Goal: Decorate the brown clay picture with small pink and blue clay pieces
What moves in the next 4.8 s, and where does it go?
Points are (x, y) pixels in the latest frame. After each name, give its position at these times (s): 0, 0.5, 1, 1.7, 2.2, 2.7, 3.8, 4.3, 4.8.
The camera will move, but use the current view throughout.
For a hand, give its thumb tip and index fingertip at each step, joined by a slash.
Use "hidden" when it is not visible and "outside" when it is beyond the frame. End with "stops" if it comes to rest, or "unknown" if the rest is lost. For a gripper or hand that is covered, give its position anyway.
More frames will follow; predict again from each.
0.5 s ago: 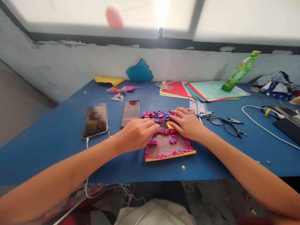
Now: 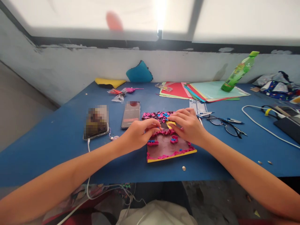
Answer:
left hand: (157, 128)/(160, 130) (163, 135)/(160, 135) (168, 133)/(161, 136) (167, 135)/(163, 136) (167, 131)/(163, 134) (163, 131)/(162, 134) (166, 133)/(165, 135) (164, 128)/(162, 133) (167, 134)/(164, 135)
right hand: (169, 123)/(167, 121) (163, 135)/(160, 133) (166, 135)/(165, 137) (165, 137)/(164, 134) (166, 135)/(167, 135) (167, 133)/(166, 134) (167, 135)/(166, 136) (167, 133)/(165, 133) (165, 135)/(167, 136)

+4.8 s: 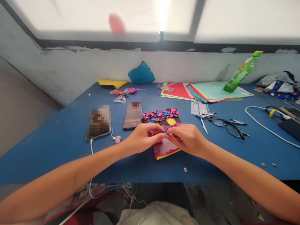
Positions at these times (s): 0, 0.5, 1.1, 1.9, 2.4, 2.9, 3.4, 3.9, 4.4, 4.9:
left hand: (169, 135)/(166, 136) (163, 129)/(155, 138) (164, 133)/(166, 138) (164, 128)/(152, 143) (164, 137)/(168, 142) (169, 140)/(163, 143) (170, 140)/(164, 147) (165, 142)/(159, 141) (165, 143)/(158, 145) (166, 143)/(157, 145)
right hand: (166, 136)/(168, 137) (170, 153)/(178, 160) (166, 139)/(169, 142) (165, 144)/(171, 142) (166, 141)/(171, 142) (172, 142)/(165, 141) (174, 142)/(171, 144) (173, 129)/(174, 129) (173, 126)/(181, 133) (172, 129)/(185, 136)

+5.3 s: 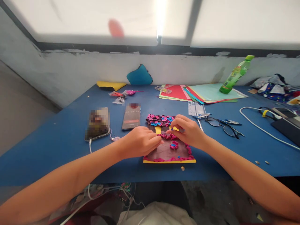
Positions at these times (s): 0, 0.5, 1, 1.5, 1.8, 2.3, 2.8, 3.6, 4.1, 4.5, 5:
left hand: (163, 142)/(155, 144) (162, 142)/(152, 145) (161, 142)/(152, 146) (153, 121)/(159, 120) (159, 124)/(157, 125) (162, 125)/(158, 130) (160, 123)/(158, 129) (156, 116)/(146, 133) (157, 123)/(156, 124) (148, 113)/(148, 117) (144, 112)/(140, 122)
right hand: (167, 130)/(173, 130) (164, 124)/(162, 115) (162, 126)/(159, 118) (159, 119)/(154, 118) (159, 124)/(156, 123) (161, 127)/(158, 129) (165, 124)/(165, 130) (159, 129)/(163, 132) (159, 129)/(160, 130) (164, 120)/(165, 123) (164, 123)/(163, 128)

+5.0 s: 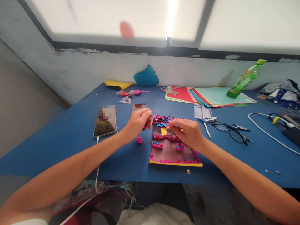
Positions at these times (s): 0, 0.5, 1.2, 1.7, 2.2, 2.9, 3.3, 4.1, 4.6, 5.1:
brown clay picture with pink and blue decorations: (174, 139) (174, 139) (173, 140) (180, 143) stops
left hand: (152, 112)/(148, 122) (153, 118)/(150, 125) (153, 120)/(154, 124) (155, 120)/(155, 123) (154, 120)/(153, 124) (151, 119)/(152, 123) (150, 120)/(152, 123) (151, 120)/(152, 123) (163, 121)/(160, 122) (167, 128)/(165, 128)
right hand: (171, 125)/(170, 130) (170, 125)/(170, 128) (170, 124)/(173, 131) (167, 127)/(169, 128) (162, 133)/(158, 125) (161, 132)/(160, 123) (161, 133)/(159, 126) (160, 135)/(159, 127) (166, 126)/(162, 122) (167, 127)/(165, 129)

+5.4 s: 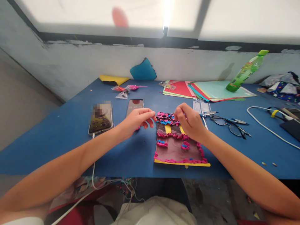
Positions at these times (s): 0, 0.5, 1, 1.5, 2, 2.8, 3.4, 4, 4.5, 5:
left hand: (157, 115)/(156, 122) (160, 123)/(160, 129) (161, 129)/(160, 135) (159, 129)/(155, 136) (159, 127)/(156, 132) stops
right hand: (176, 111)/(175, 117) (171, 109)/(177, 113) (172, 112)/(174, 113) (171, 113)/(175, 115) (172, 115)/(174, 119) (167, 124)/(169, 120) (168, 121)/(172, 123) (165, 126)/(170, 123) (173, 121)/(166, 122) (171, 121)/(166, 121)

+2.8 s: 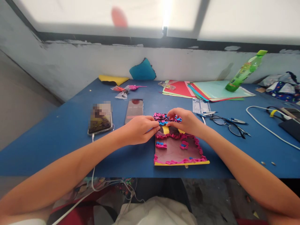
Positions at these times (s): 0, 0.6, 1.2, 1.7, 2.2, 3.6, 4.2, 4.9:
left hand: (158, 128)/(155, 133) (158, 128)/(155, 133) (158, 128)/(154, 132) (158, 128)/(154, 132) (159, 128)/(154, 133) (157, 116)/(154, 124) (161, 130)/(159, 135) (161, 131)/(158, 135)
right hand: (166, 124)/(169, 120) (168, 121)/(172, 123) (164, 126)/(170, 123) (173, 121)/(165, 122) (171, 121)/(165, 121) (177, 105)/(178, 106) (175, 115)/(184, 117) (172, 122)/(174, 124)

